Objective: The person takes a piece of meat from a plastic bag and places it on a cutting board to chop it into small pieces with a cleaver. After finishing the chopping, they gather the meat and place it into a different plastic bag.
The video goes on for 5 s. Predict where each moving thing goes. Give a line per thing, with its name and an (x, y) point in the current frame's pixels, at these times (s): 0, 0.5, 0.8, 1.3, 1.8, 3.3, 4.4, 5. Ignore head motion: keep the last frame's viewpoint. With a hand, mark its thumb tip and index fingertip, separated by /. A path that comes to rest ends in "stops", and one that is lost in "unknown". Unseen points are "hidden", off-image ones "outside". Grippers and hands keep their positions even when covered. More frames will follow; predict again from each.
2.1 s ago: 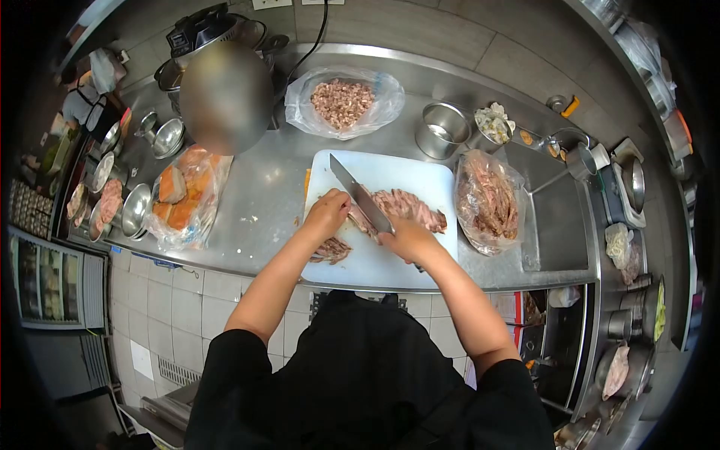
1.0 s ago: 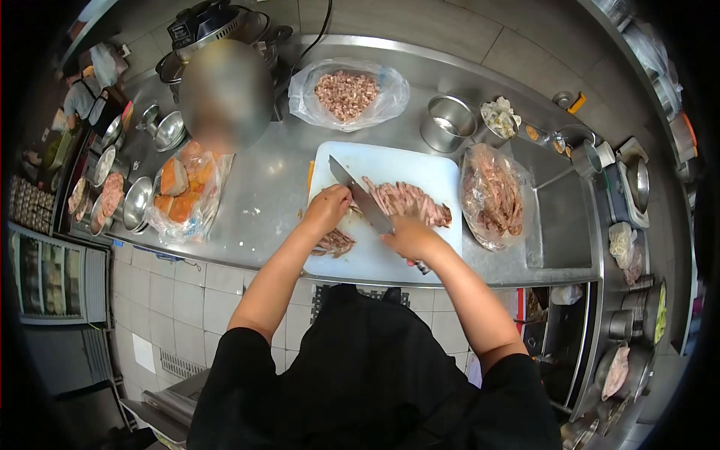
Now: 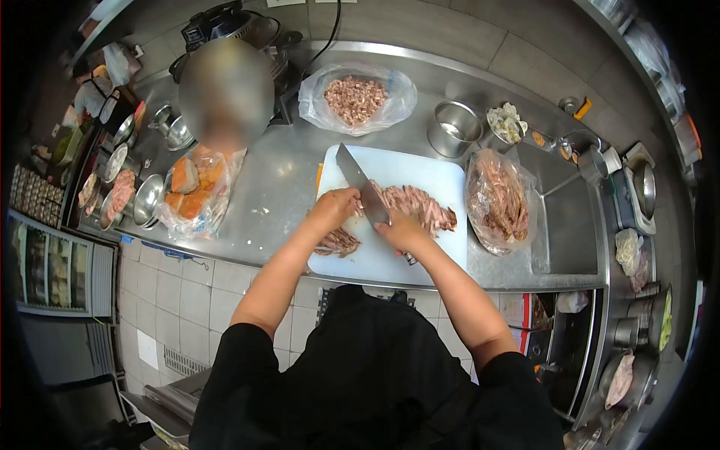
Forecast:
large steel kitchen knife: (366, 191) (376, 209) (383, 210) (385, 210) (376, 223) (378, 225) (372, 207) (384, 217)
left hand: (353, 203)/(355, 199) (332, 233)/(341, 222) (338, 229)/(343, 225) (355, 218)/(353, 214) (347, 225)/(352, 222) (356, 222)/(355, 220) (329, 216)/(334, 208) (346, 225)/(348, 215)
right hand: (378, 226)/(386, 225) (393, 242)/(398, 237) (397, 244)/(404, 239) (397, 246)/(404, 243) (400, 254)/(407, 244) (403, 258)/(408, 253) (394, 245)/(400, 240) (402, 250)/(408, 247)

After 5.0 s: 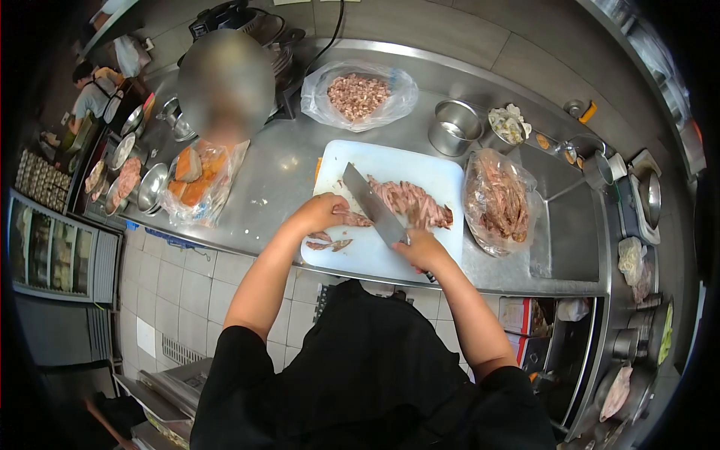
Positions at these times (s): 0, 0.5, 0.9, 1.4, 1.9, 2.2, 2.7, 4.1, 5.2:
large steel kitchen knife: (378, 211) (379, 214) (380, 212) (353, 189) (370, 212) (355, 193) (355, 188) (355, 205) (349, 207)
right hand: (395, 244)/(401, 243) (400, 247)/(405, 241) (407, 245)/(412, 236) (373, 220)/(380, 211) (396, 244)/(402, 234) (375, 229)/(382, 221) (372, 222)/(379, 218) (377, 235)/(383, 225) (373, 235)/(378, 227)

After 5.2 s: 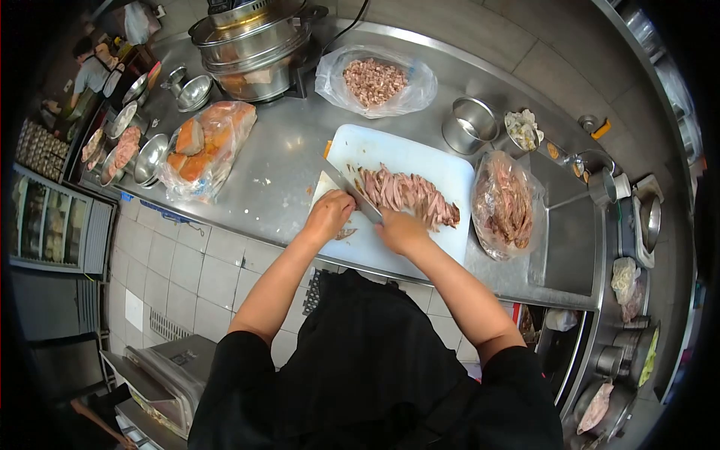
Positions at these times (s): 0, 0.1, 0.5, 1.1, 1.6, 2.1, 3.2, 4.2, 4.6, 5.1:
large steel kitchen knife: (357, 196) (355, 190) (365, 199) (376, 202) (379, 206) (388, 194) (420, 195) (406, 192) (392, 190) (447, 206)
pile of sliced cooked meat: (408, 196) (408, 196) (408, 196) (408, 196) (408, 196) (408, 196) (403, 201) (394, 210) (387, 209) (387, 212)
left hand: (351, 205)/(350, 203) (348, 206)/(349, 202) (339, 234)/(346, 226) (342, 208)/(342, 201) (342, 211)/(344, 204) (348, 210)/(348, 202) (406, 177)/(396, 160) (397, 237)/(408, 197) (397, 243)/(401, 199) (410, 230)/(412, 197)
right hand: (380, 227)/(384, 219) (374, 219)/(381, 211) (384, 235)/(392, 230) (401, 237)/(408, 228) (403, 241)/(410, 232) (411, 234)/(418, 228) (418, 245)/(423, 242) (441, 220)/(430, 206) (431, 223)/(425, 211) (449, 252)/(455, 244)

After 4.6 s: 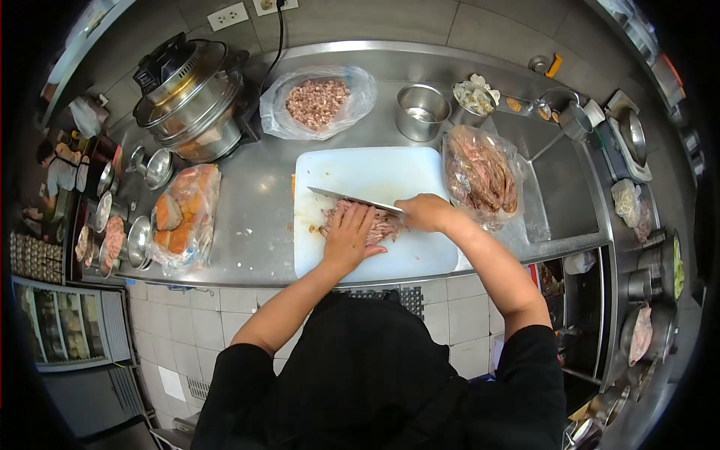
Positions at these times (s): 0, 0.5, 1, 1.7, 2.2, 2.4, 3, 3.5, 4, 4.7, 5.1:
large steel kitchen knife: (362, 202) (419, 200) (431, 204) (428, 205) (427, 204) (425, 206) (427, 207) (429, 204) (430, 205) (400, 206) (397, 206)
left hand: (383, 251)/(372, 209) (391, 235)/(384, 202) (397, 250)/(394, 208) (393, 238)/(392, 221) (402, 222)/(402, 218) (389, 222)/(387, 217) (394, 242)/(397, 231) (404, 224)/(403, 218) (391, 215)/(390, 214) (386, 221)/(389, 218) (386, 219)/(387, 215)
right hand: (410, 221)/(401, 211) (436, 243)/(440, 233) (439, 246)/(443, 239) (437, 250)/(442, 239) (438, 251)/(442, 241) (440, 251)/(442, 242) (441, 249)/(443, 243) (440, 251)/(442, 243) (438, 250)/(442, 243) (400, 244)/(410, 243) (395, 244)/(404, 242)

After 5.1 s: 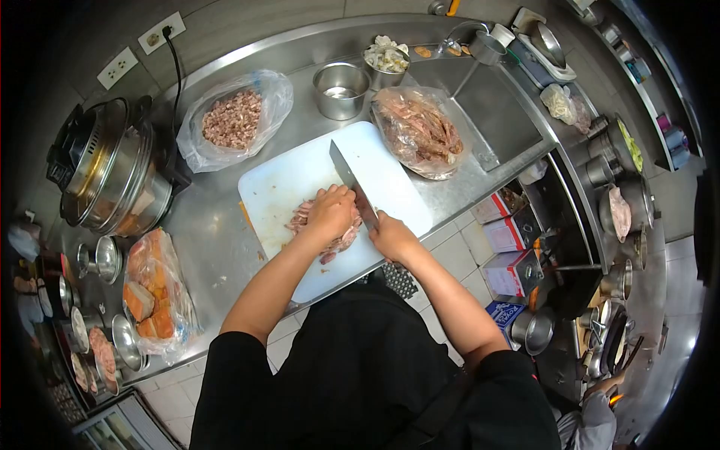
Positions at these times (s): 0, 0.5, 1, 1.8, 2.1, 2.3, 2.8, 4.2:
large steel kitchen knife: (357, 190) (368, 172) (364, 178) (372, 181) (372, 192) (368, 211) (356, 196) (348, 200)
left hand: (351, 207)/(349, 203) (346, 203)/(344, 204) (347, 204)/(345, 203) (346, 203)/(344, 202) (345, 204)/(343, 203) (346, 205)/(344, 204) (346, 206)/(344, 205) (338, 207)/(335, 203)
right hand: (371, 227)/(377, 221) (387, 210)/(391, 197) (381, 215)/(385, 211) (383, 218)/(389, 214) (393, 231)/(398, 226) (388, 247)/(395, 246) (372, 234)/(377, 227) (370, 235)/(377, 232)

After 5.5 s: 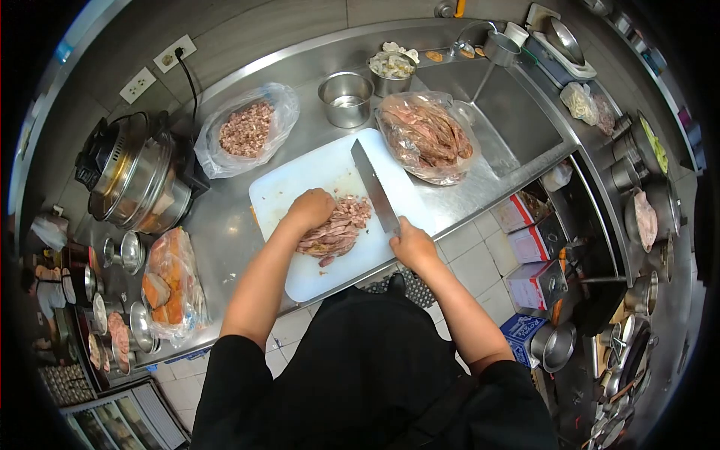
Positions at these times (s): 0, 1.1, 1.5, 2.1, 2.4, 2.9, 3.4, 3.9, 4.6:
large steel kitchen knife: (377, 191) (353, 216) (343, 206) (336, 195) (352, 227) (360, 182) (392, 194) stops
left hand: (332, 203)/(329, 207) (332, 212)/(330, 209) (333, 213)/(330, 210) (335, 214)/(330, 208) (333, 213)/(330, 208) (334, 212)/(329, 203) (354, 224)/(352, 221) (326, 201)/(326, 198) (318, 202)/(315, 199)
right hand: (395, 238)/(400, 224) (381, 252)/(387, 243) (367, 241)/(372, 234) (357, 232)/(363, 221) (374, 269)/(380, 264) (380, 227)/(385, 218) (406, 237)/(411, 226) stops

